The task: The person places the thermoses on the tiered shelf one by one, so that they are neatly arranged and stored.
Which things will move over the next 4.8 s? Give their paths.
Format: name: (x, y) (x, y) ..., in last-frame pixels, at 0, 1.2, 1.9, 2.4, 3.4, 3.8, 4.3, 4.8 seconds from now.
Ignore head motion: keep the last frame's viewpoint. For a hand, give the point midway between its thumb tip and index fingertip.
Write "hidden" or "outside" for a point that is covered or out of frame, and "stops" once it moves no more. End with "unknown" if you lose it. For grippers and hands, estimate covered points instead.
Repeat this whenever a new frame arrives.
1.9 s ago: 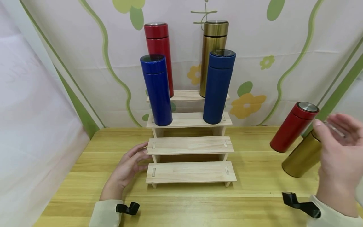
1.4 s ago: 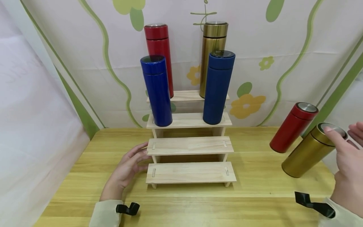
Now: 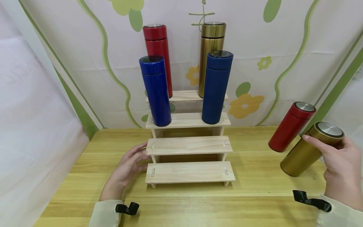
gold thermos with silver lid: (310, 150) (304, 149) (283, 145) (271, 145) (265, 144) (263, 137) (253, 128) (231, 126)
right hand: (318, 132) (310, 132) (293, 127) (278, 129) (272, 131) (271, 124) (258, 113) (233, 109)

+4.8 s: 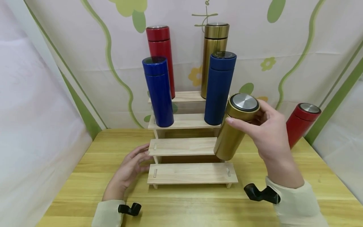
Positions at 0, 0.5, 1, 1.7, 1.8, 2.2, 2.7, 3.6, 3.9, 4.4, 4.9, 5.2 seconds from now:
gold thermos with silver lid: (234, 127) (212, 125) (189, 123) (169, 121) (167, 122) (165, 122) (163, 122) stops
right hand: (236, 111) (210, 107) (184, 104) (162, 101) (160, 101) (157, 102) (154, 102) (155, 102) (156, 102) (159, 108) (173, 119) (183, 127)

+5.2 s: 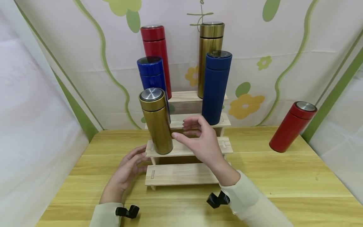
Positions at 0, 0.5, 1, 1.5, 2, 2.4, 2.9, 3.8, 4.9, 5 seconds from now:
right hand: (180, 128) (198, 137) (211, 134) (229, 126) (266, 117) (297, 116) (315, 117) (303, 111) (304, 121) (304, 121)

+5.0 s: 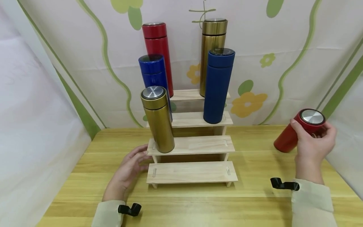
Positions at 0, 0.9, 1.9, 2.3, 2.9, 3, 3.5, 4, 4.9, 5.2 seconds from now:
red thermos with silver lid: (296, 131) (297, 134) (292, 135) (289, 132) (280, 129) (278, 129) (277, 129) (274, 128) (268, 127) (266, 126)
right hand: (308, 120) (309, 127) (300, 127) (299, 124) (290, 122) stops

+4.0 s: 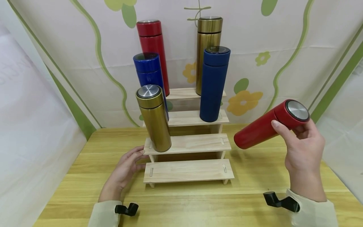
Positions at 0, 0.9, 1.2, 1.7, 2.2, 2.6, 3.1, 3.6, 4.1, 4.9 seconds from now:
red thermos with silver lid: (268, 126) (261, 124) (258, 123) (238, 121) (228, 117) (224, 117) (222, 117) (220, 117) (219, 116) (217, 116)

